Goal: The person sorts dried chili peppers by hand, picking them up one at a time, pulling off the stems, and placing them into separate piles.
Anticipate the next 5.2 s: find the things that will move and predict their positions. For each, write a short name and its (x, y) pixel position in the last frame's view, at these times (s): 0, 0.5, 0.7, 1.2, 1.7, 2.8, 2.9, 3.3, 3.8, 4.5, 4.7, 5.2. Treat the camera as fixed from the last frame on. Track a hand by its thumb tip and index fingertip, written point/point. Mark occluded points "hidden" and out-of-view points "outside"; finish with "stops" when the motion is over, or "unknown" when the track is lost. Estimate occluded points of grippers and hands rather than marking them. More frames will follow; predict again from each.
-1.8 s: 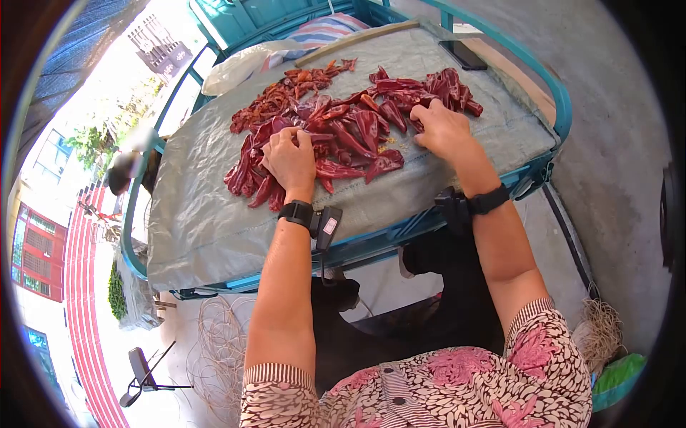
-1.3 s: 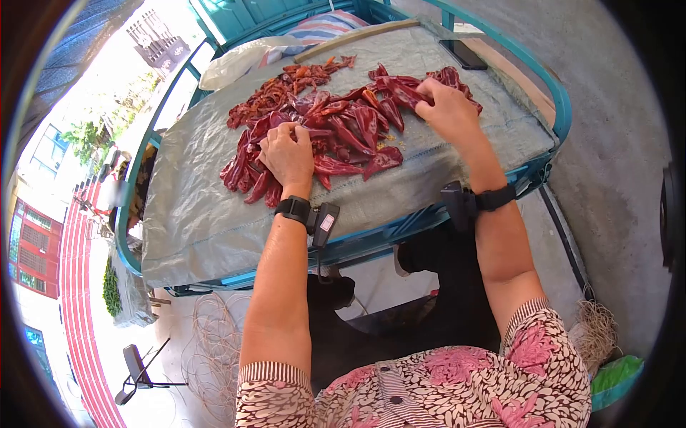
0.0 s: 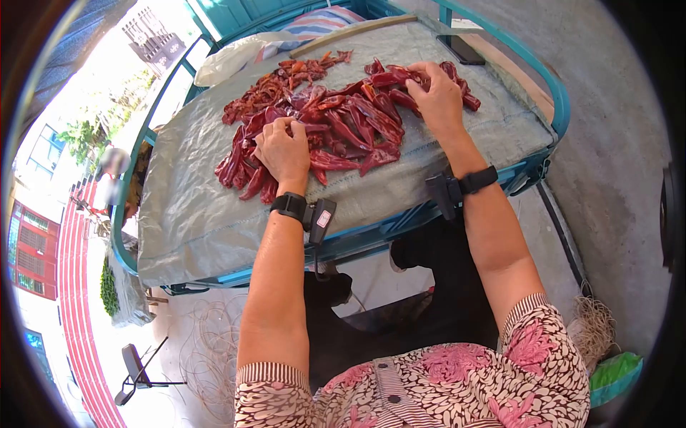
long dark red chili pepper: (388, 79) (388, 79) (388, 79) (388, 79) (388, 79) (388, 79) (388, 79) (388, 79) (388, 79) (388, 79) (388, 75) (377, 50)
right hand: (410, 82)/(411, 66) (416, 70)/(421, 52) (398, 86)/(397, 69) (419, 76)/(422, 65) (425, 92)/(426, 84) (415, 94)/(411, 76) (412, 88)/(410, 69) (393, 104)/(386, 88) (393, 92)/(388, 84) (404, 79)/(397, 62) (405, 80)/(394, 67) (390, 58)/(393, 55)

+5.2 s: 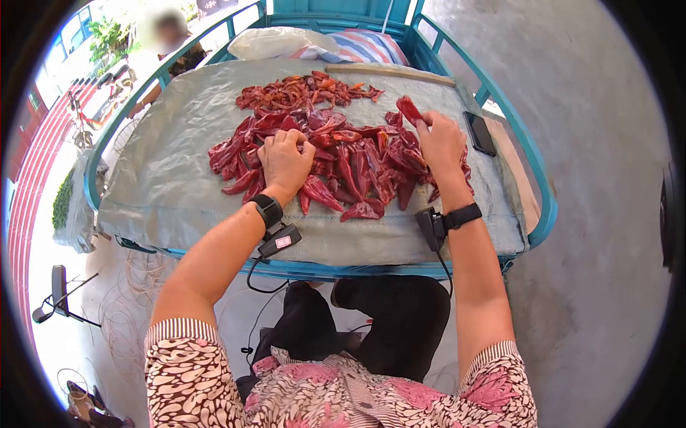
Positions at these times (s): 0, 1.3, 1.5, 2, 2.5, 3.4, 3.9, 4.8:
small wrinkled red chili pepper: (393, 119) (391, 118) (400, 106) hidden hidden hidden hidden hidden
right hand: (417, 122)/(421, 119) (402, 119)/(402, 114) (407, 112)/(409, 109) (430, 124)/(437, 119) (426, 168)/(432, 152) (427, 176)/(426, 163) stops

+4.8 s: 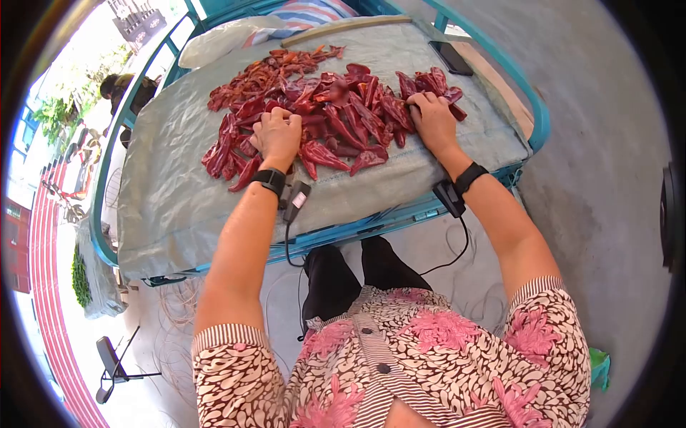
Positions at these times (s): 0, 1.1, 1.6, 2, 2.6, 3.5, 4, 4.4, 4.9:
tapered red chili pepper: hidden hidden hidden (406, 83) (385, 65) (385, 65) (385, 65) hidden hidden
right hand: (413, 107)/(411, 101) (373, 60)/(371, 37) (381, 55)/(364, 40) (391, 69)/(385, 56) (406, 53)/(404, 39) (426, 88)/(424, 71) (416, 93)/(412, 78) (443, 79)/(450, 63) (448, 94)/(457, 79)

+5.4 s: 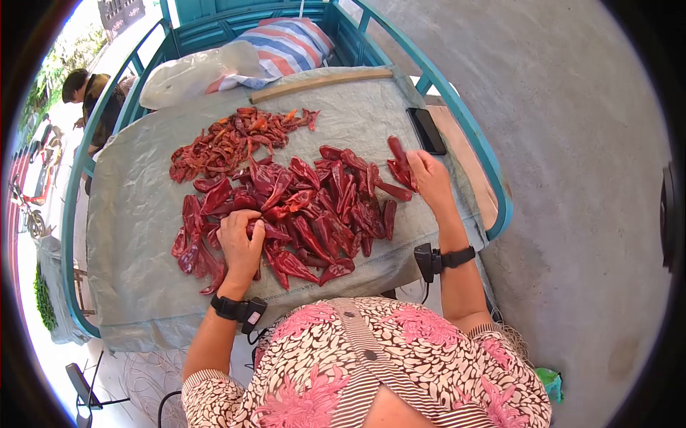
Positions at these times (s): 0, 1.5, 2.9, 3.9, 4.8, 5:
small bunch of red chili peppers: (400, 160) (403, 151) (382, 168) hidden hidden hidden
left hand: (260, 224)/(257, 216) (260, 224)/(258, 216) (195, 169)/(223, 154) (332, 205)/(318, 178) (335, 224)/(336, 183) (334, 223)/(334, 183)
right hand: (406, 160)/(405, 159) (411, 149)/(410, 147) (383, 189)/(385, 172) (375, 164)/(392, 141) (403, 152)/(405, 134) (406, 161)/(409, 141)

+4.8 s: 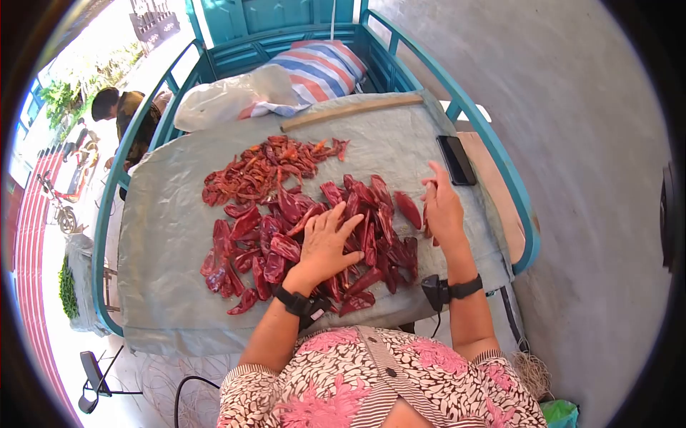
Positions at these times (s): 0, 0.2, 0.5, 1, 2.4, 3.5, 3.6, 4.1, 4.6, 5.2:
plump dark red chili pepper: (352, 205) (352, 205) (358, 209) (378, 198) hidden hidden hidden hidden hidden hidden
left hand: (359, 255)/(360, 217) (357, 255)/(359, 216) (358, 255)/(361, 220) (364, 224)/(377, 210) (385, 236)/(379, 226) (387, 240)/(384, 219) (385, 236)/(381, 211) (389, 232)/(383, 210) (378, 227)/(383, 216) (377, 230)/(381, 228)
right hand: (427, 186)/(429, 167) (431, 194)/(434, 174) (417, 210)/(417, 189) (434, 200)/(439, 181) (425, 214)/(428, 197) (404, 211)/(405, 196) (406, 212)/(407, 195) (412, 212)/(409, 198) (392, 206)/(394, 186) (385, 196)/(387, 180)

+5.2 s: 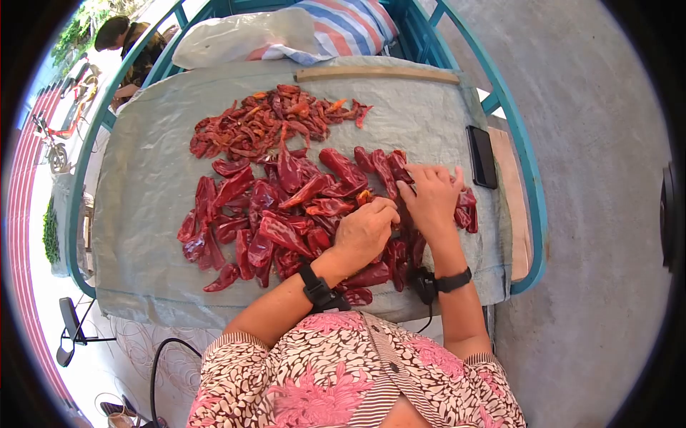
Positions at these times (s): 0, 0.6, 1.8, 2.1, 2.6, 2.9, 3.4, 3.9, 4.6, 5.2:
large glossy red chili pepper: (400, 167) (438, 164) hidden hidden hidden hidden hidden hidden hidden hidden
dark maroon chili pepper: hidden (417, 255) (422, 249) (416, 237) (418, 219) (418, 219) hidden hidden hidden hidden
wide dark red chili pepper: hidden (398, 262) (398, 262) (398, 262) (398, 262) (398, 251) (436, 223) hidden hidden hidden
left hand: (388, 221)/(394, 220) (389, 222)/(393, 221) (382, 217)/(387, 202) (384, 216)/(389, 208) (384, 215)/(389, 208) (384, 216)/(390, 210) (383, 216)/(389, 211) (382, 215)/(390, 204) (374, 212)/(380, 190) (374, 209)/(380, 193)
right hand: (403, 183)/(410, 165) (442, 176)/(447, 166) (435, 237)/(443, 217) (417, 248)/(427, 224) (404, 266)/(424, 231) (399, 266)/(417, 235) (437, 241)/(442, 231) (407, 227)/(402, 208) (401, 190)/(401, 172) (397, 181)/(395, 172)

